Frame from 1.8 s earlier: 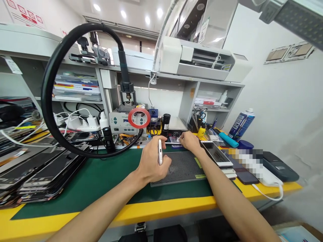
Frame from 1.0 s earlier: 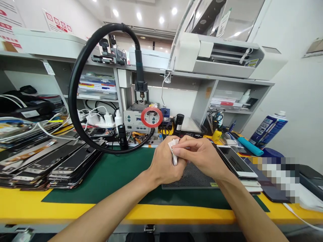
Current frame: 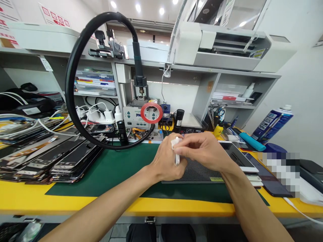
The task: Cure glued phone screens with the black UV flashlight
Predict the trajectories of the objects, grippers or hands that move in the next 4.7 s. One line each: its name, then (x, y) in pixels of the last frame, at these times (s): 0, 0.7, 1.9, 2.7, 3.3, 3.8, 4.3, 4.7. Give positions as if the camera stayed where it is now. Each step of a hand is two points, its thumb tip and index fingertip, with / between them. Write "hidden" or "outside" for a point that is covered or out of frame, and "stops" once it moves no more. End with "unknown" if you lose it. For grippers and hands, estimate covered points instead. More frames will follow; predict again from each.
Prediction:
white and gold smartphone: (177, 155) (179, 155) (172, 142) (180, 140) (190, 148) (183, 149) (181, 145) (179, 144)
small white wipe: (176, 143) (178, 137) (181, 138) (187, 135) (190, 134) (187, 131) (189, 130) (184, 132)
left hand: (182, 160)/(185, 151) (183, 163)/(187, 154) (178, 142)/(180, 143) (179, 138)/(171, 138) (192, 155)/(183, 147) (181, 142)/(195, 151) (173, 133)/(189, 143) (170, 134)/(186, 141)
right hand: (176, 153)/(174, 153) (181, 148)/(178, 148) (182, 133)/(177, 134) (195, 122)/(190, 124) (195, 124)/(189, 127) (191, 126)/(185, 129) (192, 127)/(187, 129) (187, 132)/(187, 132)

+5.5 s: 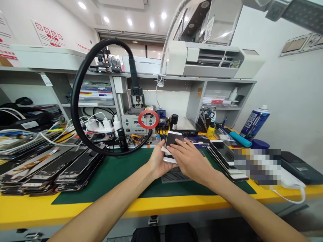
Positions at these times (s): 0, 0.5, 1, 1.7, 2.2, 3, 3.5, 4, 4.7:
white and gold smartphone: (173, 147) (172, 149) (173, 152) stops
black UV flashlight: (174, 124) (174, 124) (174, 124) (174, 124) (174, 124) (173, 128) (174, 125) (184, 115) (186, 116)
small white wipe: (166, 150) (171, 153) (173, 144) (175, 147) (177, 150) hidden hidden (192, 146) (192, 146)
left hand: (166, 140)/(177, 141) (165, 140)/(178, 142) (164, 141)/(177, 145) (164, 140)/(178, 146) (164, 140)/(177, 146) (165, 143)/(178, 150) (164, 143)/(178, 150) (166, 144)/(180, 149) (168, 145)/(182, 150)
right hand: (177, 157)/(167, 149) (173, 170)/(172, 150) (173, 165)/(172, 148) (169, 155)/(169, 141) (176, 171)/(173, 151) (175, 132)/(176, 129) (172, 127)/(172, 127) (181, 116)/(182, 114) (182, 116)/(185, 117)

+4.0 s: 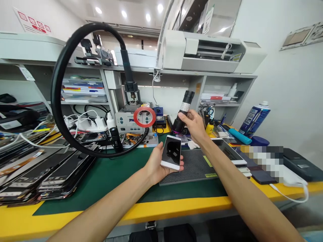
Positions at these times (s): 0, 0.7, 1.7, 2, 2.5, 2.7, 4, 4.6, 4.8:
black UV flashlight: (183, 112) (185, 113) (192, 114) (193, 115) (197, 117) (197, 119) (200, 120) (195, 118) (195, 118)
left hand: (164, 143)/(179, 149) (166, 144)/(181, 150) (170, 145)/(183, 152) (170, 146)/(183, 152) (168, 145)/(180, 149) (168, 145)/(180, 149) (167, 144)/(180, 149) (168, 145)/(177, 148) (167, 147)/(171, 149)
right hand: (180, 113)/(181, 111) (181, 113)/(184, 115) (184, 115)/(191, 113) (185, 115)/(192, 113) (188, 116)/(196, 117) (188, 117)/(196, 115) (188, 119)/(195, 115) (184, 119)/(192, 114) (184, 119)/(191, 114)

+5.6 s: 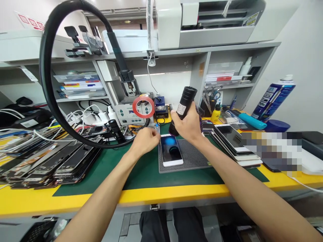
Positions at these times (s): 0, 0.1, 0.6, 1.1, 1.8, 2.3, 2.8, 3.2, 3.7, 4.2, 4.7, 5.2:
black UV flashlight: (183, 110) (182, 111) (181, 111) (180, 113) (189, 118) (189, 118) (184, 119) (183, 120) (181, 119) (177, 117) (202, 169) (203, 175)
left hand: (162, 135)/(161, 139) (168, 136)/(166, 129) (177, 137)/(173, 125) (180, 141)/(180, 135) (184, 143)/(183, 143) (185, 143)/(179, 139) (184, 148)/(172, 143) (182, 151)/(172, 147) (183, 146)/(173, 143) (174, 139)/(175, 128) (158, 134)/(160, 133) (166, 137)/(161, 133)
right hand: (173, 111)/(180, 106) (172, 110)/(179, 107) (170, 109)/(176, 109) (170, 111)/(174, 111) (182, 98)/(188, 111) (183, 102)/(189, 113) (176, 107)/(186, 114) (175, 108)/(184, 114) (169, 108)/(177, 115) (161, 128)/(168, 126) (177, 158)/(177, 151) (177, 163)/(174, 157)

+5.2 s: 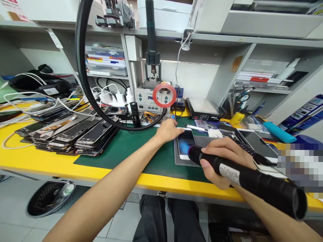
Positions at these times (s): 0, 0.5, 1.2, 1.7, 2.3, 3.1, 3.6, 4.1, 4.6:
black UV flashlight: (240, 177) (244, 145) (238, 140) (233, 138) (235, 136) (236, 136) (241, 132) (230, 129) (235, 135)
left hand: (184, 130)/(177, 125) (187, 125)/(185, 124) (185, 123)/(186, 123) (182, 123)/(183, 124) (183, 122)/(184, 124) (184, 121)/(185, 123) (184, 120)/(185, 123) (181, 126)/(178, 126) (180, 128)/(180, 130)
right hand: (205, 158)/(203, 152) (211, 142)/(211, 141) (209, 133)/(211, 132) (208, 129)/(211, 126) (210, 127)/(212, 124) (210, 128)/(212, 126) (217, 121)/(217, 121) (209, 122)/(209, 125) (209, 130)/(210, 131)

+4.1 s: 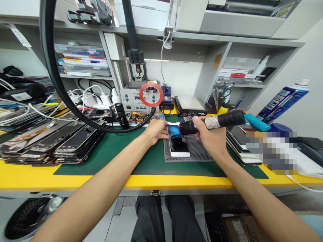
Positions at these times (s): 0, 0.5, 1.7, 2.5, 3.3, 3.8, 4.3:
black UV flashlight: (212, 123) (216, 128) (210, 94) (189, 110) (189, 108) (189, 107) (173, 100)
left hand: (169, 124)/(166, 124) (169, 126)/(169, 128) (166, 125)/(165, 131) (170, 129)/(168, 131) (170, 127)/(171, 126) (173, 127)/(173, 125) (169, 126)/(170, 124)
right hand: (193, 118)/(195, 121) (193, 125)/(195, 127) (191, 103)/(203, 109) (180, 109)/(186, 114) (184, 102)/(187, 108) (184, 100)/(186, 107) (167, 90)/(170, 102)

